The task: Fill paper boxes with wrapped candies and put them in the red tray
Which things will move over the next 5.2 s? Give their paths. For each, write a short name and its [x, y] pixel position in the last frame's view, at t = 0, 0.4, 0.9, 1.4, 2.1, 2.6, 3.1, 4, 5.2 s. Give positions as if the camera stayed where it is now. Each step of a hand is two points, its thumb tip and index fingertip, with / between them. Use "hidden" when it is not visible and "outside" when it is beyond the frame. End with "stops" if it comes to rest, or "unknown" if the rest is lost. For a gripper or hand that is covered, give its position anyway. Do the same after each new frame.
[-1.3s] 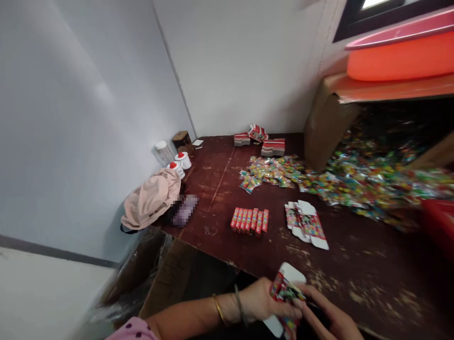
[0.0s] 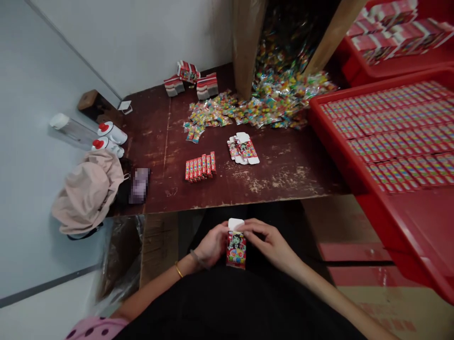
small colorful paper candy box: [236, 246] [239, 250] [239, 250] [237, 217] [239, 213] [244, 208] [239, 212] [227, 202] hidden
row of red candy boxes: [201, 167] [201, 167] [201, 167] [201, 167] [201, 167] [201, 167] [201, 167] [201, 167] [208, 182]
clear packet of colorful candy: hidden hidden hidden hidden [283, 130] [253, 193] hidden hidden hidden
left hand: [230, 228]/[238, 226] [229, 233]/[246, 236] [235, 238]/[249, 245] [234, 212]/[235, 199] [244, 215]/[245, 209] [242, 198]/[252, 203] [240, 203]/[247, 207] [238, 210]/[238, 197] [201, 188]/[199, 182]
right hand: [244, 226]/[237, 228] [236, 229]/[233, 239] [236, 229]/[232, 234] [241, 233]/[238, 212] [276, 137]/[275, 136] [249, 194]/[252, 195] [246, 208]/[242, 201] [232, 202]/[226, 193] [219, 178]/[222, 167]

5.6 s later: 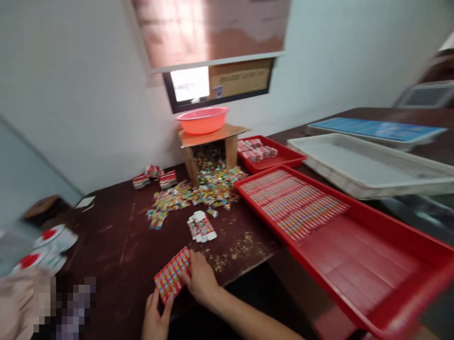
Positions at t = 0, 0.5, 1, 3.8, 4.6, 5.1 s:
row of red candy boxes: [173, 274] [342, 249] [319, 252] hidden hidden [316, 254]
small colorful paper candy box: hidden hidden hidden hidden [228, 243] [211, 271]
left hand: [172, 289]/[168, 283] [355, 275]/[332, 256] [303, 299]/[299, 290] unknown
right hand: [186, 270]/[191, 250] [354, 248]/[355, 235] [327, 242]/[321, 235] unknown

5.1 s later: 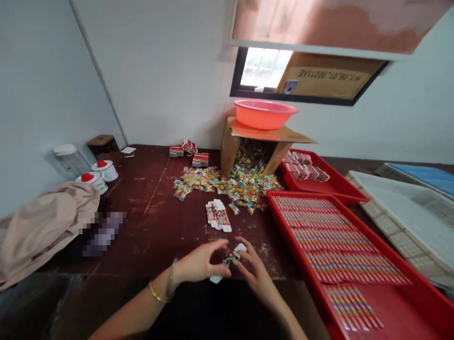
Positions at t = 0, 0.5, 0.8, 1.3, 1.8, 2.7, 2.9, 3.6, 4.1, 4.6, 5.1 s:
small colorful paper candy box: [230, 260] [218, 271] [221, 284] [229, 300] outside outside outside [212, 269] [219, 275] [224, 290] [223, 289]
clear packet of colorful candy: hidden hidden hidden hidden hidden hidden hidden [252, 206] [245, 260] [229, 271] hidden
left hand: [232, 275]/[236, 250] [225, 293]/[220, 286] [232, 295]/[223, 294] [231, 294]/[227, 272] [221, 319]/[219, 324] outside/[234, 335] [221, 330]/[229, 321] [209, 271]/[209, 270] [221, 286]/[223, 273] [229, 311]/[231, 288] [230, 295]/[230, 291]
right hand: [236, 257]/[232, 254] [220, 279]/[216, 279] [231, 274]/[230, 272] [235, 290]/[243, 282] [235, 319]/[229, 323] [227, 319]/[222, 333] [225, 335]/[217, 315] [249, 213]/[250, 206] [244, 281]/[243, 269] [233, 270]/[232, 273] [234, 281]/[229, 279]

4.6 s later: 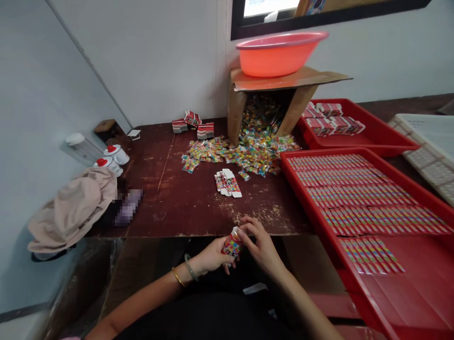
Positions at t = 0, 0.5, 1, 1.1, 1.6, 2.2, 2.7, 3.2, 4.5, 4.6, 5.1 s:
small colorful paper candy box: [231, 246] [231, 245] [234, 249] [235, 251] [231, 247] [230, 242] [210, 208] [179, 207] stops
small colorful paper candy box: hidden hidden hidden hidden hidden hidden [224, 182] [224, 182] [233, 242] [236, 246] [241, 276]
left hand: [238, 261]/[241, 244] [239, 249]/[239, 246] [235, 235]/[243, 248] [238, 242]/[243, 250] [234, 243]/[240, 244] [233, 249]/[240, 242] [209, 215]/[212, 204] [204, 211]/[202, 200] [242, 239]/[235, 238] [240, 240]/[232, 226] [237, 260]/[230, 252]
right hand: [240, 230]/[240, 232] [242, 238]/[238, 237] [242, 244]/[238, 238] [239, 246]/[236, 241] [238, 233]/[232, 233] [238, 229]/[233, 231] [232, 203]/[231, 193] [237, 206]/[233, 202] [241, 235]/[245, 226] [242, 239]/[246, 232] [246, 265]/[246, 258]

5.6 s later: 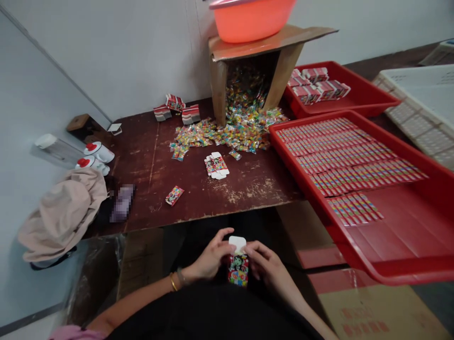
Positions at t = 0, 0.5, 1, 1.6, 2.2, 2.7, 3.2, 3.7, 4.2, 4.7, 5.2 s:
small colorful paper candy box: [238, 264] [237, 265] [240, 260] [230, 237] [223, 222] [227, 211] [230, 216] [231, 218] [235, 220] [219, 226] [211, 226]
clear packet of colorful candy: [235, 155] [235, 155] [235, 155] [235, 155] [233, 151] [249, 203] [236, 205] hidden hidden hidden hidden
left hand: [237, 248]/[237, 237] [243, 248]/[256, 255] [234, 258]/[249, 244] [229, 235]/[232, 218] [230, 237]/[234, 225] [230, 219]/[235, 212] [241, 222]/[238, 217] [229, 206]/[239, 219] [236, 215]/[241, 218] [227, 216]/[234, 220] [219, 220]/[225, 219]
right hand: [247, 248]/[246, 254] [238, 240]/[240, 259] [237, 242]/[230, 245] [239, 252]/[238, 224] [230, 157]/[228, 152] [252, 215]/[247, 206] [241, 198]/[240, 200] [237, 206]/[232, 210] [238, 217]/[232, 211] [229, 214]/[225, 215] [221, 215]/[216, 213]

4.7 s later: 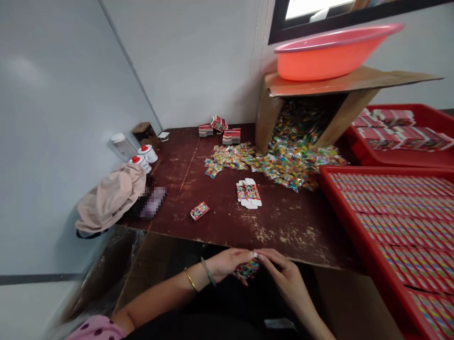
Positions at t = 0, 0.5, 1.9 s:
small colorful paper candy box: [199, 211] [199, 211] [220, 228]
small colorful paper candy box: [247, 266] [239, 264] [225, 226]
left hand: [255, 256]/[261, 264] [244, 257]/[250, 258] [226, 236]/[223, 218]
right hand: [258, 255]/[252, 254] [248, 252]/[242, 247] [227, 218]/[225, 213]

